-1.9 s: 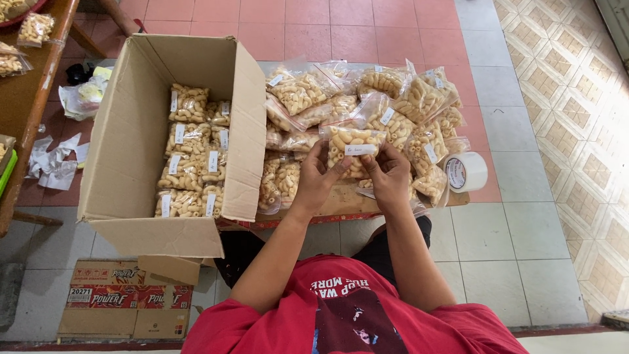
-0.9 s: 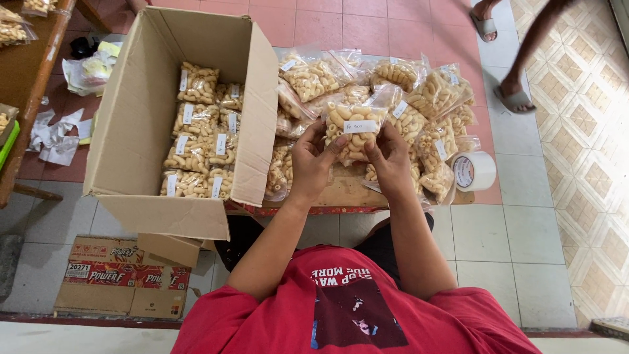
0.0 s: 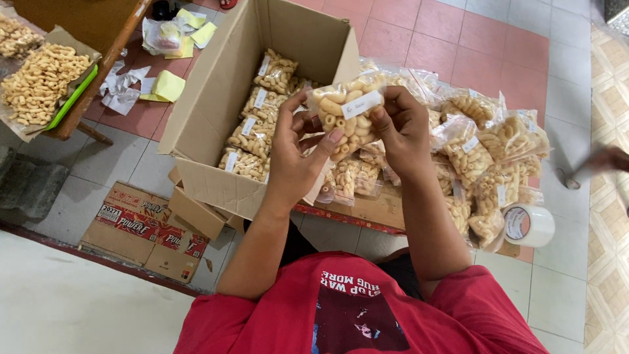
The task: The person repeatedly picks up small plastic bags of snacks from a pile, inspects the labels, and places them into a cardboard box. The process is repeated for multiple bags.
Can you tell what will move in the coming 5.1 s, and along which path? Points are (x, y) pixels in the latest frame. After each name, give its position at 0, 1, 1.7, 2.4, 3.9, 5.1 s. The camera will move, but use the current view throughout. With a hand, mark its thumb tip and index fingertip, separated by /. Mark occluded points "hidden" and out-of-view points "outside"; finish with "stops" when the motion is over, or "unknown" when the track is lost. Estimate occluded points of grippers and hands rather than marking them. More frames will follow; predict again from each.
labeled clear snack bag: (349, 116) (291, 88) (303, 107) (308, 117) (314, 111) (314, 111)
left hand: (340, 134)/(307, 91) (294, 123)/(263, 89) (295, 126)/(263, 95) (299, 131)/(274, 104) (418, 178)/(416, 157) (370, 189)/(378, 180)
right hand: (375, 106)/(371, 99) (283, 74)/(285, 61) (295, 97)/(302, 87) (320, 115)/(313, 107) (477, 164)/(486, 148) (354, 212)/(359, 192)

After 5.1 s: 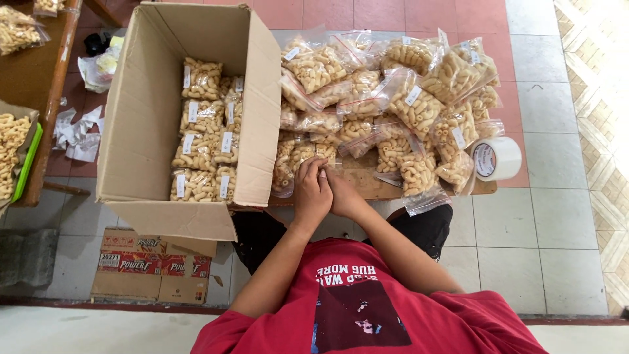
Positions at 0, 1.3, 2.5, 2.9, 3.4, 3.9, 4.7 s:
labeled clear snack bag: (323, 154) (386, 146) (378, 157) (369, 148) (371, 155) stops
left hand: (321, 172)/(327, 160) (376, 149)/(373, 132) (379, 153)/(378, 151) (379, 148)/(373, 147) (370, 147)/(367, 148) (357, 143)/(354, 151) (370, 161)/(363, 144)
right hand: (318, 197)/(318, 176) (403, 142)/(401, 137) (380, 152)/(382, 151) (371, 155)/(375, 143) (374, 153)/(378, 150) (380, 152)/(379, 156) (368, 163)/(372, 138)

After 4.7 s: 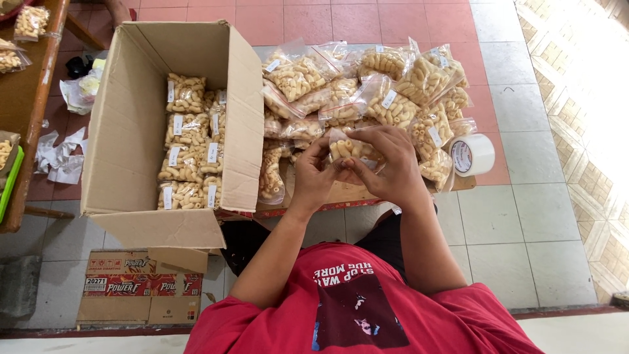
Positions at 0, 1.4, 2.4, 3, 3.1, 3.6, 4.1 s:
labeled clear snack bag: (352, 152) (351, 144) (347, 139) stops
left hand: (351, 158)/(344, 143) (347, 157)/(330, 129) (350, 155)/(333, 129) (348, 156)/(335, 131) (346, 155)/(334, 134) (348, 153)/(335, 134) (345, 151)/(330, 130)
right hand: (348, 159)/(350, 135) (352, 160)/(364, 129) (357, 153)/(358, 136) (371, 137)/(361, 132) (368, 138)/(362, 122) (373, 133)/(369, 118) (369, 136)/(369, 115)

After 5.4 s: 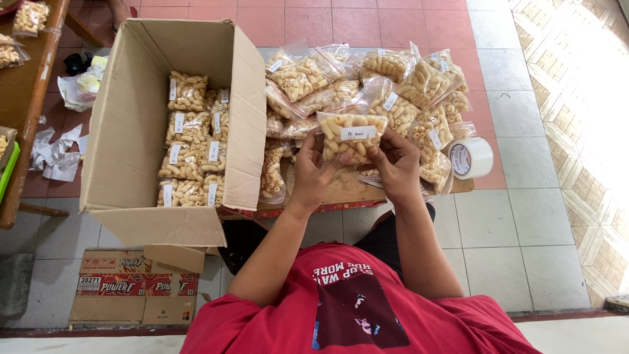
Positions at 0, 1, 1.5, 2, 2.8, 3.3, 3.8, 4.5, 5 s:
right hand: (370, 146)/(367, 132) (361, 148)/(365, 139) (364, 141)/(366, 131) (366, 144)/(366, 127) (361, 149)/(368, 129) (364, 147)/(365, 130) (356, 150)/(360, 131) (363, 150)/(366, 131) (364, 153)/(371, 120)

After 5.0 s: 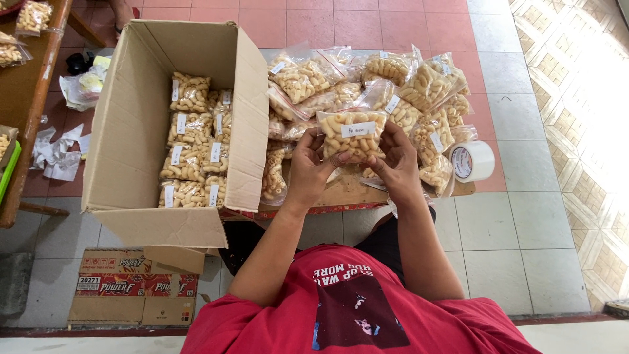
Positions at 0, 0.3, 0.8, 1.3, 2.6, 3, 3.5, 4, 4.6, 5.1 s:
labeled clear snack bag: (352, 135) (358, 136) (351, 136) (341, 135) (179, 95) (194, 91) (225, 88) (212, 93) (223, 96) (223, 96)
left hand: (348, 154)/(333, 131) (354, 155)/(336, 123) (345, 147)/(335, 131) (336, 147)/(325, 130) (157, 127)/(127, 112) (168, 152)/(144, 119) (173, 141)/(156, 124) (181, 144)/(163, 123) (211, 122)/(201, 101) (323, 148)/(316, 128)
right hand: (366, 155)/(374, 121) (367, 148)/(370, 135) (365, 144)/(363, 132) (358, 132)/(351, 128) (179, 90)/(169, 70) (181, 89)/(175, 63) (228, 77)/(226, 74) (205, 103)/(215, 104) (230, 128)/(217, 116) (339, 114)/(334, 103)

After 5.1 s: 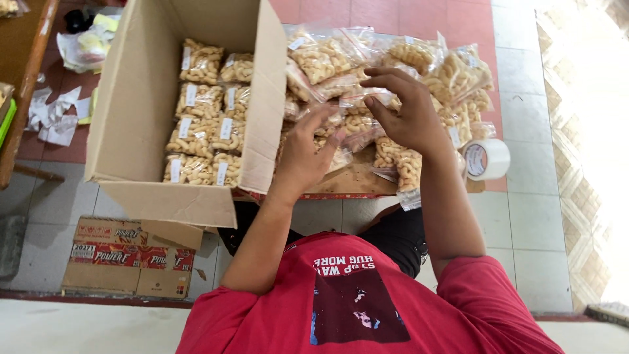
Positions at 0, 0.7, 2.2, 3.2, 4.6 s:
labeled clear snack bag: (332, 154) (325, 152) (358, 164) (373, 139) (370, 140)
left hand: (344, 133)/(338, 112) (329, 171)/(329, 152) (358, 173)/(349, 143) (374, 135)/(368, 133) (371, 141)/(360, 122)
right hand: (364, 98)/(361, 86) (345, 180)/(344, 158) (372, 164)/(372, 160) (387, 136)/(385, 142) (371, 165)/(389, 118)

